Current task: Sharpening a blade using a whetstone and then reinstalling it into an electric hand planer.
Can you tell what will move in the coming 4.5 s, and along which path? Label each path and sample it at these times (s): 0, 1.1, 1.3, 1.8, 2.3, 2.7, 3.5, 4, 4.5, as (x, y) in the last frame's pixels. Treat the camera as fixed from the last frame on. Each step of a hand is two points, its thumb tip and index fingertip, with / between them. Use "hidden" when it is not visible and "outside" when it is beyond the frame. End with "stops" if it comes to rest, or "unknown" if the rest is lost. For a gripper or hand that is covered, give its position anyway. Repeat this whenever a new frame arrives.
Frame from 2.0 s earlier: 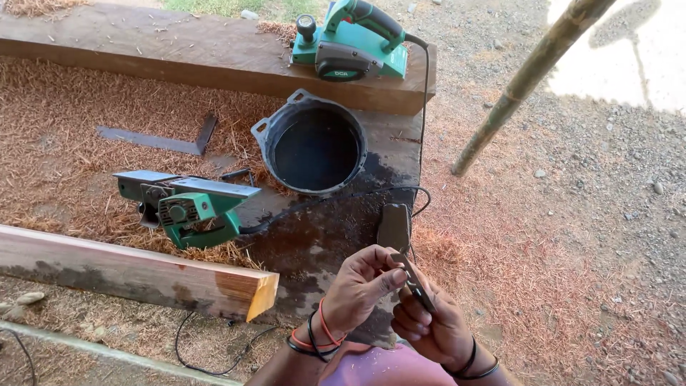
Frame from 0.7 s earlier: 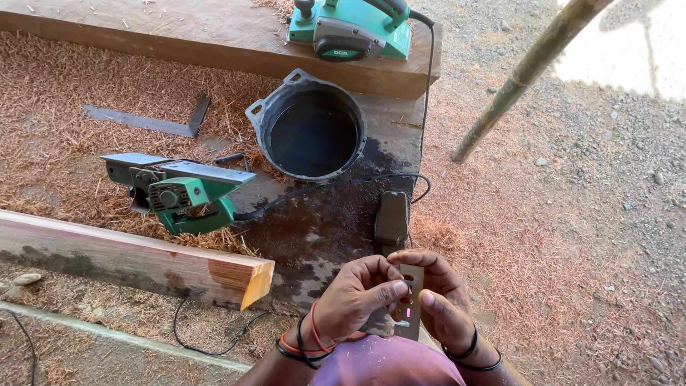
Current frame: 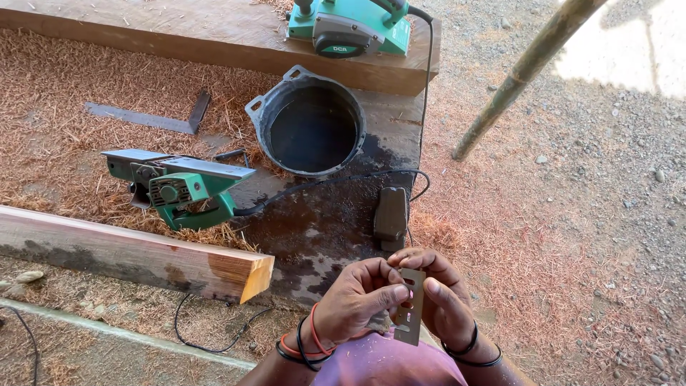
slotted steel planer blade: (409, 306) (404, 296) (403, 295) (399, 292) (399, 288) (403, 284) (475, 261) (492, 264) (494, 266)
dark rectangular whetstone: (390, 214) (390, 214) (390, 214) (390, 214) (390, 214) (390, 214) (372, 208) (360, 209) (321, 162)
left hand: (401, 289)/(401, 287) (394, 281)/(392, 278) (392, 278)/(391, 276) (388, 274)/(388, 273) (387, 272)/(388, 270) (390, 267)/(399, 268) (384, 231)/(342, 194) (375, 230)/(336, 196) (336, 187)/(294, 155)
right hand: (433, 280)/(409, 264) (429, 292)/(403, 246) (422, 297)/(403, 244) (418, 311)/(403, 244) (419, 321)/(404, 243) (409, 342)/(413, 240) (470, 290)/(470, 237) (487, 289)/(486, 243) (490, 286)/(487, 244)

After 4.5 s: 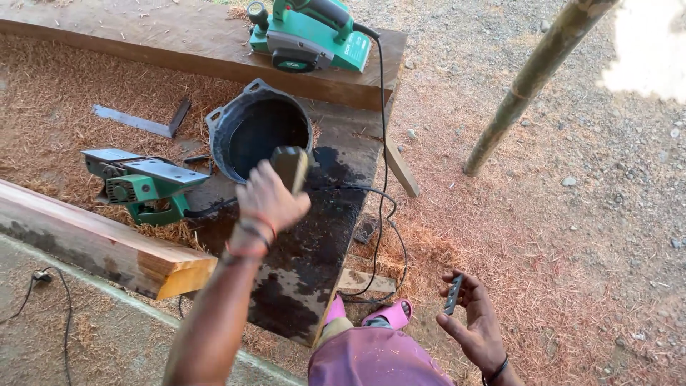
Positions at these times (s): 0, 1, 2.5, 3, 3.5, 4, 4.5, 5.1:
slotted steel planer blade: (453, 295) (431, 315) (463, 275) (472, 307) (454, 333) (454, 306) (336, 284) (168, 165)
dark rectangular whetstone: (288, 172) (287, 137) (256, 154) (256, 154) (263, 155) (164, 188) outside outside
dark plastic water bucket: (260, 134) (260, 134) (260, 134) (273, 136) (285, 135) (216, 137) outside outside
left hand: (301, 196)/(263, 164) (296, 159)/(268, 126) unknown
right hand: (440, 316)/(455, 270) (409, 332)/(442, 296) (461, 294)/(462, 255) (460, 320)/(477, 290) (441, 341)/(462, 317) (441, 320)/(456, 290) (334, 310)/(331, 261) (120, 292)/(111, 278)

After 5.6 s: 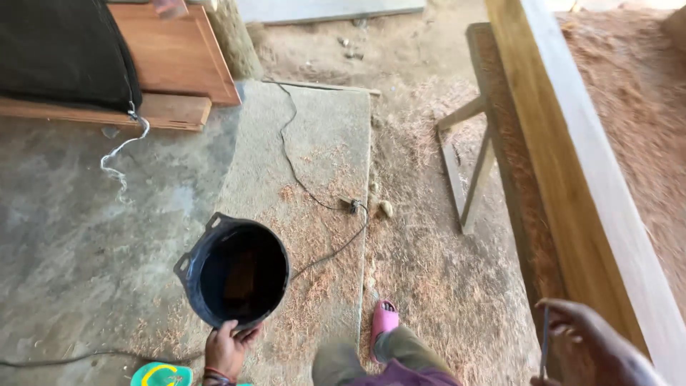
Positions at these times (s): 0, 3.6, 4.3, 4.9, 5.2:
slotted steel planer blade: (544, 341) hidden outside outside outside
left hand: (233, 324)/(245, 318) (436, 265)/(438, 258) (504, 213)/(538, 235) outside outside
right hand: (374, 294)/(375, 288) outside outside outside outside

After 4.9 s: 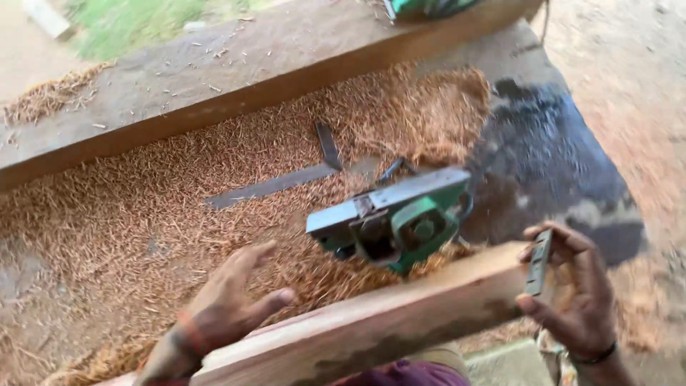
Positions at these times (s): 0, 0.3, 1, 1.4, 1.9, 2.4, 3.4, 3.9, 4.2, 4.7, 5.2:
slotted steel planer blade: (538, 263) (525, 295) (603, 309) (578, 307) (554, 272) (554, 260) (429, 189) (413, 191) (404, 192) (384, 206) (384, 205)
green electric planer with exposed blade drum: (394, 222) (394, 222) (440, 185) (439, 189) (439, 187) (440, 185) (437, 149) (437, 149) (437, 149) (422, 157) (425, 156)
left hand: (290, 293)/(272, 239) (374, 231)/(357, 185) (395, 227)/(412, 187) (392, 229)/(408, 201) (393, 229)/(406, 197) (396, 231)/(408, 195) (413, 225)/(396, 149) (410, 223)/(405, 147) (403, 219)/(398, 152) (378, 222)/(376, 173) (380, 220)/(377, 178)
right hand: (526, 296)/(550, 227) (528, 297)/(540, 269) (611, 278)/(589, 283) (592, 275)/(572, 276) (547, 286)/(563, 236) (535, 287)/(559, 224) (440, 223)/(425, 159) (422, 229)/(407, 159) (413, 231)/(398, 163) (425, 205)/(418, 137) (427, 204)/(422, 142)

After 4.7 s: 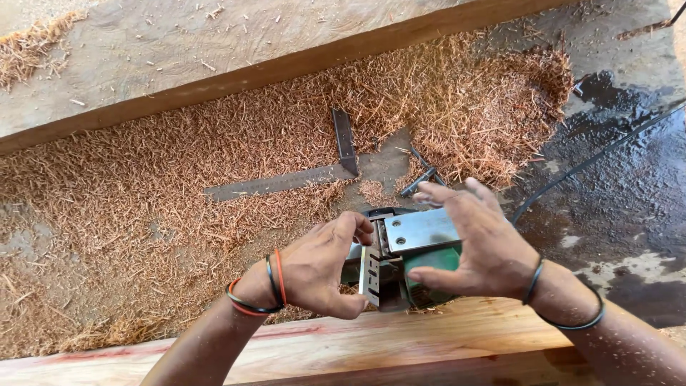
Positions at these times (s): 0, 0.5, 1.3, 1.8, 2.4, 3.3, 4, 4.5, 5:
slotted steel planer blade: (370, 276) (369, 275) (372, 270) (371, 259) (370, 251) (373, 242) (382, 239) stops
left hand: (359, 299)/(366, 226) (361, 300)/(367, 230) (368, 294)/(373, 227) (367, 281)/(373, 219) (368, 275)/(373, 216) (372, 264)/(369, 206) (380, 263)/(375, 211) (382, 267)/(373, 217) (385, 265)/(374, 218)
right hand: (417, 281)/(424, 187) (422, 273)/(428, 188) (406, 278)/(397, 245) (406, 278)/(396, 247) (408, 278)/(398, 246) (409, 278)/(401, 244) (405, 278)/(398, 244) (407, 266)/(401, 242) (400, 260)/(396, 248)

